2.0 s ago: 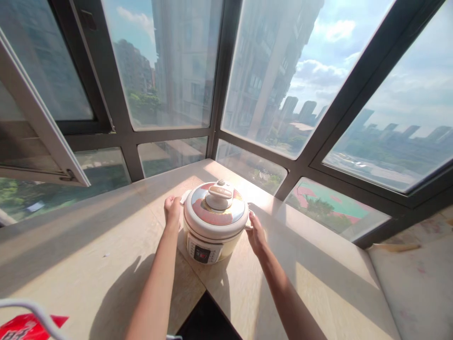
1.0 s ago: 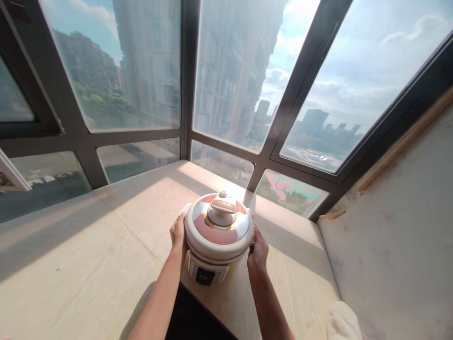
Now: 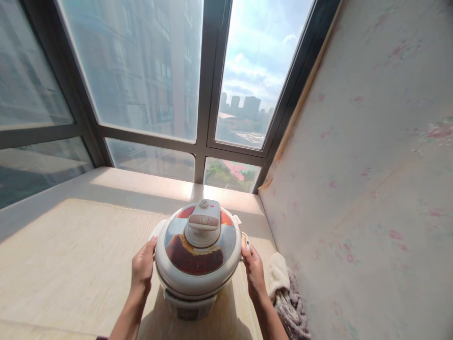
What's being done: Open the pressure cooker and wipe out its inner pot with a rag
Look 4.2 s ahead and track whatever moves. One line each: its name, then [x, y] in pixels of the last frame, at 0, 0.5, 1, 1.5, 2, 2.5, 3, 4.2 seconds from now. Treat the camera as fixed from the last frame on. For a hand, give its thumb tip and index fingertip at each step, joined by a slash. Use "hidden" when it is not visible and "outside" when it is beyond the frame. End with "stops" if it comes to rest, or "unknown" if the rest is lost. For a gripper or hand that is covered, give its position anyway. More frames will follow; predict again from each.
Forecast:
left hand: [157, 239]/[157, 244] [157, 240]/[152, 253] [154, 240]/[159, 249] [157, 238]/[158, 238] [165, 221]/[164, 219] [165, 223]/[166, 226] stops
right hand: [244, 245]/[237, 244] [244, 246]/[239, 243] [246, 247]/[239, 242] [248, 250]/[246, 248] [237, 232]/[237, 224] [186, 228]/[188, 217] [186, 230]/[196, 221] [187, 229]/[196, 221]

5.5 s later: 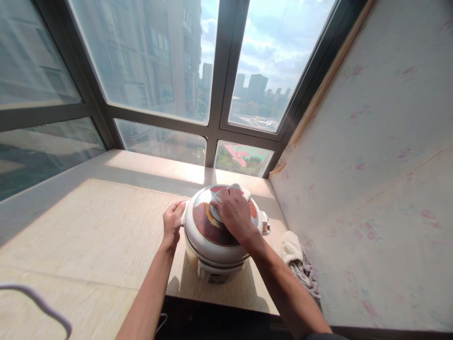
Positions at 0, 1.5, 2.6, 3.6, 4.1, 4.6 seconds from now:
cream pressure cooker body: [218, 255] [234, 217] [224, 217] [218, 243] [201, 242] [212, 249]
round cooker lid with handle: [221, 218] [255, 193] [256, 201] stops
black inner pot: hidden [223, 223] [223, 223] [217, 232] [196, 223] [196, 220]
left hand: [188, 203]/[187, 204] [189, 203]/[185, 203] [187, 202]/[185, 206] [177, 218]/[174, 220] unknown
right hand: [213, 203]/[221, 197] [256, 182]/[258, 182] [254, 193]/[255, 191] [256, 208]/[250, 207] [241, 210]/[236, 210] [243, 215]/[238, 205]

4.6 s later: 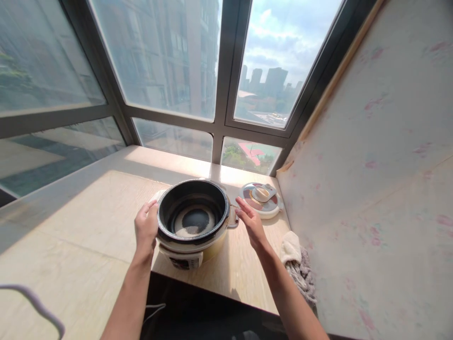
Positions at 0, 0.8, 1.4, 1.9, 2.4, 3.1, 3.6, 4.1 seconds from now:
cream pressure cooker body: [193, 234] [182, 221] stops
black inner pot: [193, 211] [194, 210] [194, 211] [192, 199] [262, 213] [285, 280] [262, 298] [257, 273]
left hand: [157, 205]/[157, 201] [162, 213]/[159, 207] [173, 214]/[159, 205] [175, 211]/[156, 186] [246, 245]/[214, 196] [265, 290]/[246, 247] [244, 313]/[228, 267] [241, 287]/[225, 251]
right hand: [236, 208]/[234, 199] [222, 211]/[223, 200] [222, 211]/[225, 200] [234, 202]/[232, 187] [312, 239]/[324, 212] [330, 314]/[335, 288] [301, 326]/[307, 298] [291, 297]/[299, 277]

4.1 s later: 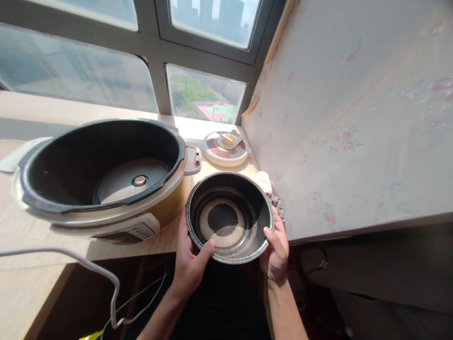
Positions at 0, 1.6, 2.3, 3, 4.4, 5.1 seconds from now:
black inner pot: [230, 217] [213, 197] [212, 196] [209, 202] [217, 207] [218, 200]
white and gray rag: [268, 190] [268, 190] [263, 198] [237, 184] [205, 169] [242, 210]
left hand: [213, 237]/[187, 207] [170, 191]/[175, 184] [187, 204]/[184, 187] [186, 207]/[183, 180] [187, 202]/[189, 183] [191, 201]/[188, 189]
right hand: [267, 226]/[271, 207] [261, 197]/[259, 186] [251, 195]/[260, 182] [236, 174]/[230, 160] [190, 202]/[200, 199] [228, 211]/[229, 207]

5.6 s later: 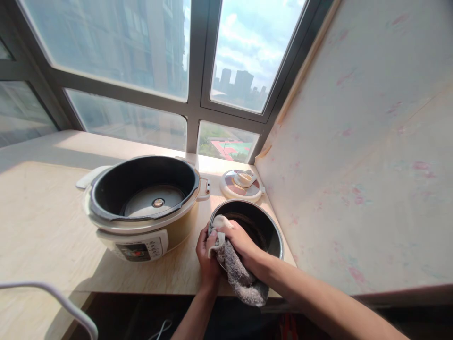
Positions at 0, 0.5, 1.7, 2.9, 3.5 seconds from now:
white and gray rag: [234, 263] [228, 254] [238, 253] [238, 234] [255, 251]
left hand: [215, 231]/[215, 230] [215, 230]/[217, 228] [216, 233]/[215, 223] [213, 236]/[210, 223] [216, 234]/[218, 222]
right hand: [217, 229]/[219, 228] [216, 225]/[220, 222] [224, 237]/[221, 230] [220, 235]/[212, 230] [246, 257]/[233, 259]

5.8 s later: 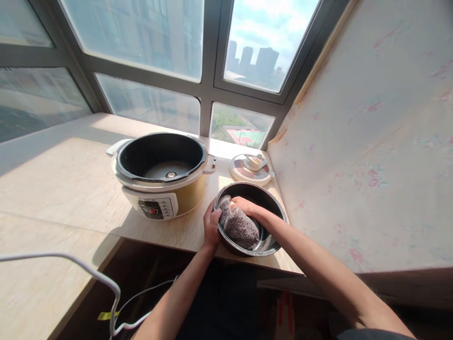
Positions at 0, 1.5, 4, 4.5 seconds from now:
black inner pot: [251, 219] [232, 222] [270, 238] [256, 226]
white and gray rag: [237, 223] [168, 252] hidden [211, 234]
left hand: [220, 208]/[225, 199] [182, 249]/[174, 225] unknown
right hand: [226, 209]/[231, 211] [163, 250]/[164, 225] [295, 256]/[297, 250] [282, 241]/[282, 226]

